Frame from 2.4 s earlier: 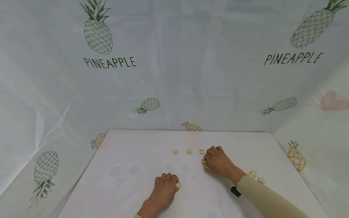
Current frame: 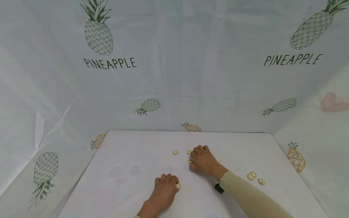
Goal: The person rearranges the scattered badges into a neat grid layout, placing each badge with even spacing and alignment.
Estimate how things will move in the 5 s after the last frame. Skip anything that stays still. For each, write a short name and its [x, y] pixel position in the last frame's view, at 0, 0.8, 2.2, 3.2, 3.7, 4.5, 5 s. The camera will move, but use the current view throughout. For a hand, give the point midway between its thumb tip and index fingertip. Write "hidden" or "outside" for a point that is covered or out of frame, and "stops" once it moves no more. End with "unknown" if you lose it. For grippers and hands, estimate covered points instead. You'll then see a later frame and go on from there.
round gold badge: [250, 177] [250, 177] [250, 177] [247, 176] [247, 177] [236, 171] [224, 164]
right hand: [193, 162] [210, 164] [255, 178] [253, 179] [251, 179] [243, 172] [229, 167]

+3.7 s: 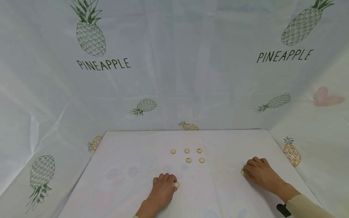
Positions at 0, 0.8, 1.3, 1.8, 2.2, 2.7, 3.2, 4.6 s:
round gold badge: [243, 173] [233, 167] [221, 162] [207, 160] [195, 159] [182, 160] [174, 160] [173, 161]
right hand: [248, 175] [239, 169] [226, 163] [211, 161] [200, 160] [186, 162] [178, 162] [176, 162]

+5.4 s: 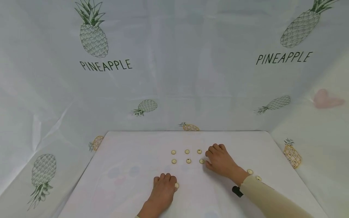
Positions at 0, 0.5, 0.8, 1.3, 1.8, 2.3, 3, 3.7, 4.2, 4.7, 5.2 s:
round gold badge: [250, 172] [250, 172] [250, 172] [250, 172] [249, 172] [245, 170] [227, 170] [206, 173] stops
right hand: [209, 161] [251, 161] [256, 169] [257, 175] [254, 175] [250, 174] [233, 173] [209, 175] [208, 176] [207, 176] [210, 172]

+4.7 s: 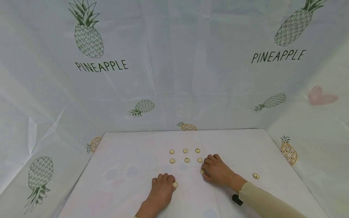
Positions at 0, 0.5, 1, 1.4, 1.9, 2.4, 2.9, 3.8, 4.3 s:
round gold badge: [256, 176] [256, 176] [256, 176] [256, 176] [256, 176] [256, 176] [254, 175] [252, 174] [245, 171]
right hand: [205, 175] [208, 171] [224, 169] [251, 172] [260, 179] [259, 177] [256, 177] [257, 179] [251, 173]

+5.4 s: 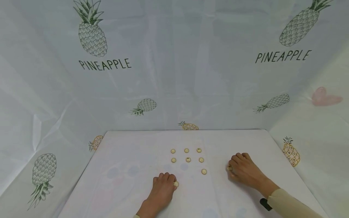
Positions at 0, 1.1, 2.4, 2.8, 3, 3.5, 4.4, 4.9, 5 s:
round gold badge: [229, 168] [203, 171] [190, 172] stops
left hand: [176, 189] [176, 189] [176, 189] [176, 189] [176, 189] [175, 189] [173, 188] [172, 183] [172, 184]
right hand: [235, 170] [207, 172] [193, 174] stops

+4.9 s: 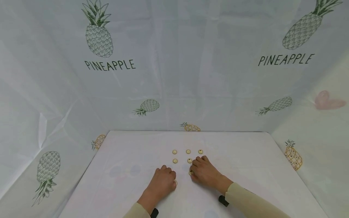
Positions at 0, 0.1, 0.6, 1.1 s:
round gold badge: [176, 182] [174, 181] [175, 183] [175, 173]
left hand: [173, 184] [173, 185] [175, 187] [174, 176]

